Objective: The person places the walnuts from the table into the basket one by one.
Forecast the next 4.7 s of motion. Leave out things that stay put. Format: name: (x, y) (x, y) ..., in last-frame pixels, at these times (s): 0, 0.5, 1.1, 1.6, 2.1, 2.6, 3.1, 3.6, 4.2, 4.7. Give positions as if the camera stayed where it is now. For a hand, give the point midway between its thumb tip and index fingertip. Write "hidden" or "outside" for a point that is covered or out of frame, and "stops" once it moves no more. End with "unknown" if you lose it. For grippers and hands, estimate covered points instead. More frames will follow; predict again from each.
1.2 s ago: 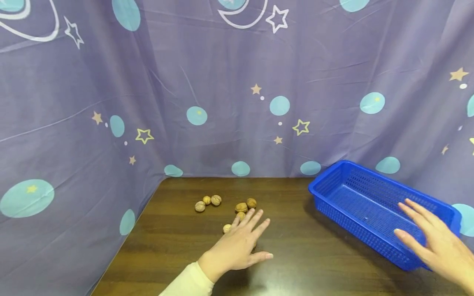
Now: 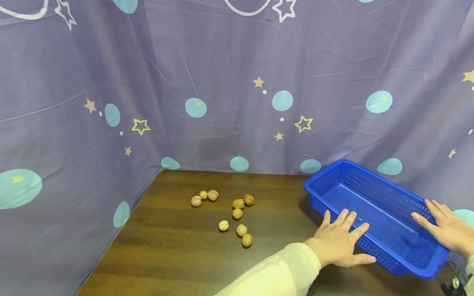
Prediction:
blue plastic basket: (378, 216) (352, 220) (327, 223) (313, 225) (313, 226) (312, 225) (312, 227) (313, 238) (310, 241) (308, 237)
left hand: (369, 242) (330, 230) (288, 218) (273, 215) (271, 217) (272, 219) (271, 226) unknown
right hand: (416, 207) (394, 215) (364, 237) (351, 248) (338, 221) unknown

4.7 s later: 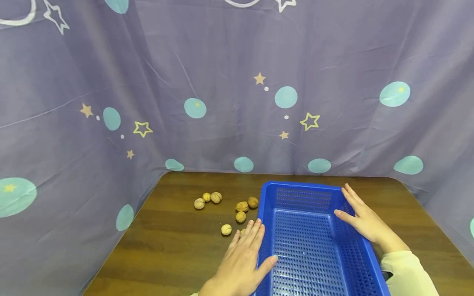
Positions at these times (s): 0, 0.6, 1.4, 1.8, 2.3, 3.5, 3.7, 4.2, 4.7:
golden brown walnut: (248, 245) (248, 245) (248, 245) (248, 246) (244, 237) (317, 207) (316, 215) (310, 232) (326, 242)
left hand: (264, 241) (257, 238) (247, 244) (246, 247) (242, 237) (316, 209) (315, 215) (309, 234) (313, 224)

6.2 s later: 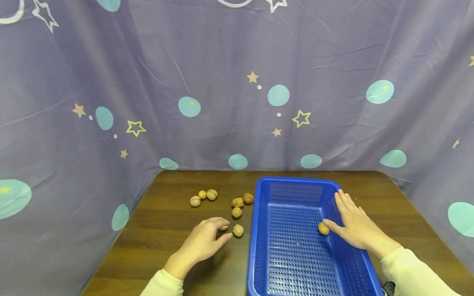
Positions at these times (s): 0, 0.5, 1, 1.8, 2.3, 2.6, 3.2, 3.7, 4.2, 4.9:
tan ridged walnut: (238, 231) (238, 231) (238, 231) (249, 219) (276, 210) (297, 199) (303, 211) (299, 219) stops
left hand: (226, 229) (230, 229) (234, 231) (247, 221) (276, 211) (297, 200) (305, 209) (300, 215) (302, 209) (292, 187)

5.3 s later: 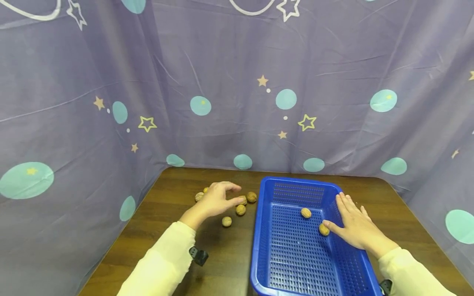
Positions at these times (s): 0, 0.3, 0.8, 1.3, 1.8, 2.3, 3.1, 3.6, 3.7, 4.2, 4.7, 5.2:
pale cream walnut: (227, 221) (227, 221) (226, 221) (226, 220) (231, 216) (265, 201) (307, 192) (305, 207) (303, 208) (303, 227) stops
left hand: (237, 195) (222, 210) (225, 221) (224, 222) (229, 217) (263, 203) (305, 194) (304, 209) (303, 211) (301, 212) (301, 210) (302, 205)

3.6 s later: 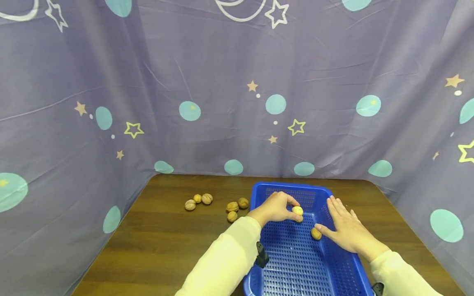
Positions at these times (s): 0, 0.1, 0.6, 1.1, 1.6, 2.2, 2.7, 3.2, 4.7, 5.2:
pale cream walnut: (297, 211) (295, 212) (297, 233) stops
golden brown walnut: (232, 217) (232, 217) (232, 217) (232, 217) (232, 217) (232, 217) (232, 217) (232, 217) (234, 213) (254, 193)
left hand: (296, 213) (295, 216) (292, 217) (292, 215) (294, 209) (260, 178) (226, 200) (226, 214) (231, 213) (251, 193)

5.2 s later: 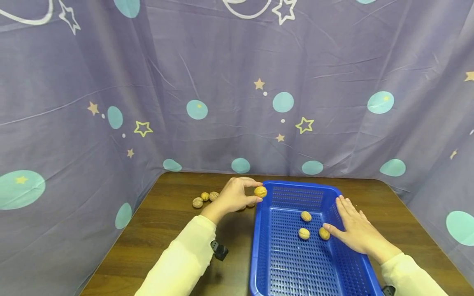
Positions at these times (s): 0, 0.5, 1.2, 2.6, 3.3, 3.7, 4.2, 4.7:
golden brown walnut: (260, 192) (296, 189) (306, 194) (291, 218) stops
left hand: (257, 192) (292, 190) (304, 195) (296, 210) (292, 184) (254, 175) (234, 195) (236, 201)

